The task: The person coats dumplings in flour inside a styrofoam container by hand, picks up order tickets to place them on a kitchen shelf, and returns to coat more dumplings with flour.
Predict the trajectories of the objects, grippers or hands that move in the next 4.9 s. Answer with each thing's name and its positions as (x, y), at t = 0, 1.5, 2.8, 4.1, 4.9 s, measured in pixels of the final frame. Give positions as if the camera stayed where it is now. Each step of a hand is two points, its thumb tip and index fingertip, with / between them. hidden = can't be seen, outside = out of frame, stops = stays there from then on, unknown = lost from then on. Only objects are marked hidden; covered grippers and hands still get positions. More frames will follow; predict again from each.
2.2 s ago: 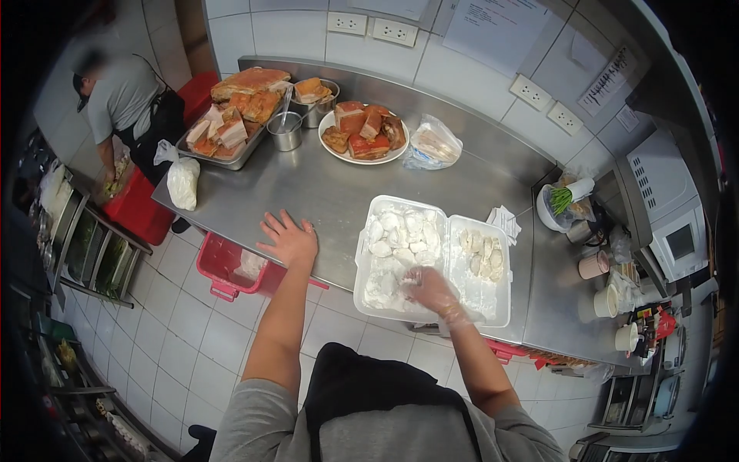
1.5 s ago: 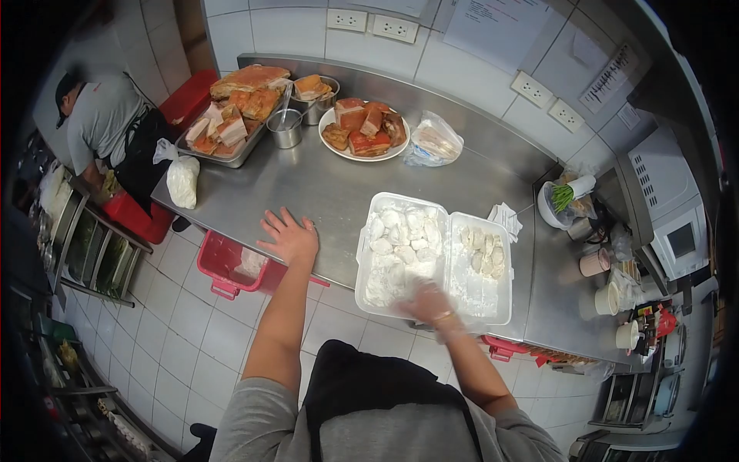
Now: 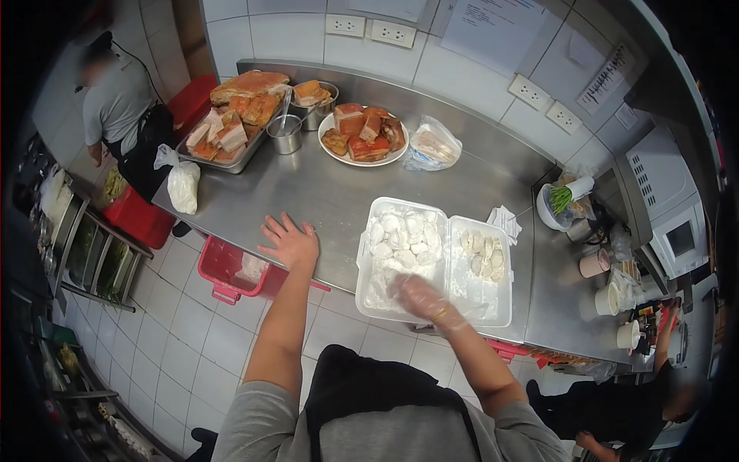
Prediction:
right hand: (396, 294)/(394, 292) (394, 296)/(392, 274) (389, 302)/(388, 289) (402, 300)/(400, 277) (479, 285)/(487, 274)

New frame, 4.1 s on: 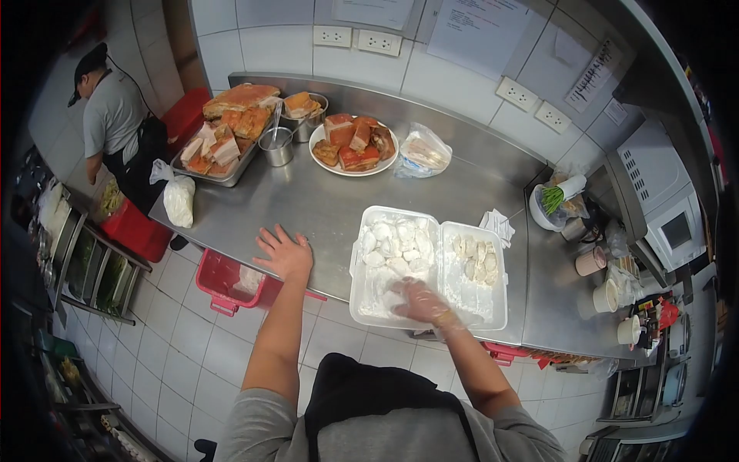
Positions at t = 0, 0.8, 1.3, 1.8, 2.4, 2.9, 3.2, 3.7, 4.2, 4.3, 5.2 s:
left hand: (297, 237)/(274, 226) (300, 237)/(277, 228) (250, 257)/(277, 239) (254, 233)/(251, 239) (275, 192)/(279, 186) (400, 200)/(401, 190) (526, 294)/(530, 272) (611, 348)/(612, 339) (632, 381)/(637, 375) (634, 370)/(638, 364) (640, 331)/(639, 328)
right hand: (395, 307)/(393, 284) (472, 289)/(480, 278) (473, 302)/(475, 293) (473, 303)/(475, 295) (536, 372)/(535, 363) outside/(537, 461) outside outside outside outside (636, 409)/(633, 409)

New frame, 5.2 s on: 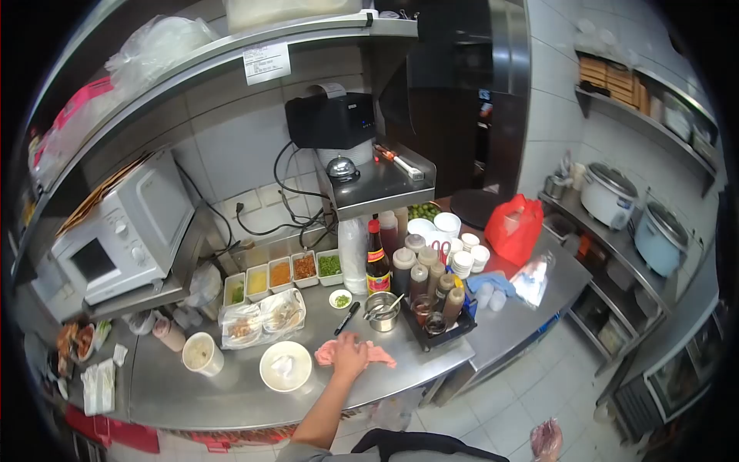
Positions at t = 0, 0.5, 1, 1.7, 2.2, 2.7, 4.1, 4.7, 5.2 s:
white paper order ticket: (333, 90) (333, 90) (329, 86) (291, 312) (280, 317) (293, 322) (207, 83) hidden hidden
white paper order ticket: hidden hidden hidden (271, 301) (269, 278) (281, 289) (273, 284) stops
left hand: (360, 343)/(358, 338) (313, 99)/(307, 109) (320, 86)/(306, 81) (263, 298)/(261, 289) (275, 306)/(272, 296) (286, 313)/(291, 304) (199, 86)/(167, 77) (169, 108)/(157, 113) (271, 296)/(280, 301)
right hand: (556, 421)/(551, 421) (565, 348)/(558, 347) (558, 374)/(551, 374) (533, 311)/(528, 311) (536, 326)/(532, 329) (542, 330)/(537, 332) (542, 333)/(536, 334) (545, 337)/(540, 338) (542, 329)/(536, 330)

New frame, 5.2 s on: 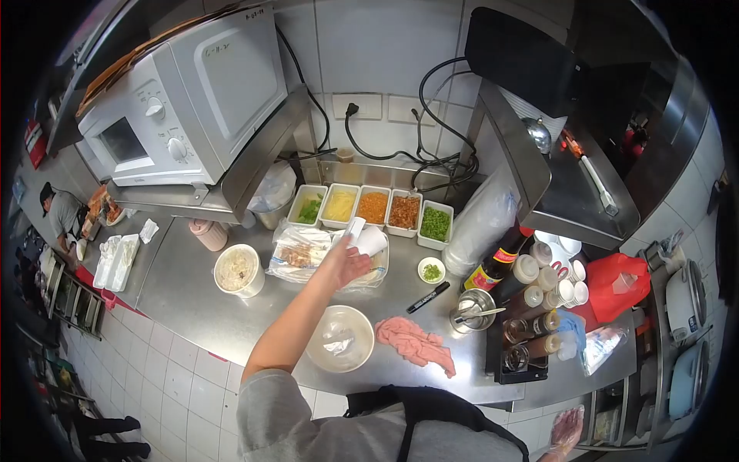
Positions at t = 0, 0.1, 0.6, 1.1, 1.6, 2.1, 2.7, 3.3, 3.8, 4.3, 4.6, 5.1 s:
white paper order ticket: (371, 240) (370, 239) (343, 244) outside outside hidden hidden hidden hidden hidden hidden hidden
white paper order ticket: (354, 230) (353, 230) (347, 290) hidden hidden hidden hidden hidden hidden hidden hidden hidden
left hand: (354, 239)/(362, 248) (347, 229)/(358, 239) (340, 255)/(350, 241) (389, 447)/(397, 429) outside unknown
right hand: (585, 412)/(578, 406) (582, 413)/(575, 406) (589, 416)/(585, 408) (617, 370)/(613, 363) (536, 389)/(524, 394) outside unknown

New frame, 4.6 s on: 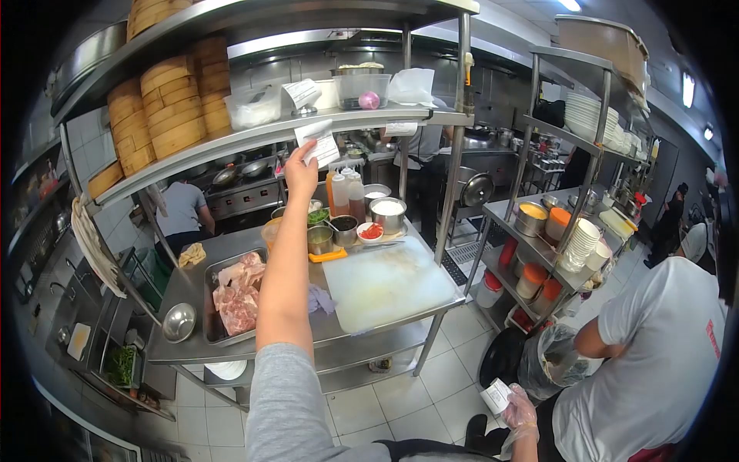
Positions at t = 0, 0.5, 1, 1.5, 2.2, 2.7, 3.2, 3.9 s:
white paper order ticket: (498, 396) (495, 392) (514, 412) (555, 413) (571, 379) (576, 365) (643, 305) (648, 253)
left hand: (314, 159)/(313, 141) (309, 154)/(303, 135) (324, 189)/(307, 177) (552, 413)/(550, 411) (426, 402)/(421, 400) (579, 363)/(572, 360) (641, 284)/(643, 301) (648, 244)/(649, 250)
right hand: (510, 396)/(513, 386) (506, 392)/(508, 383) (526, 414)/(530, 406) (562, 420)/(571, 406) outside outside (634, 445)/(633, 446) (653, 389)/(651, 391)

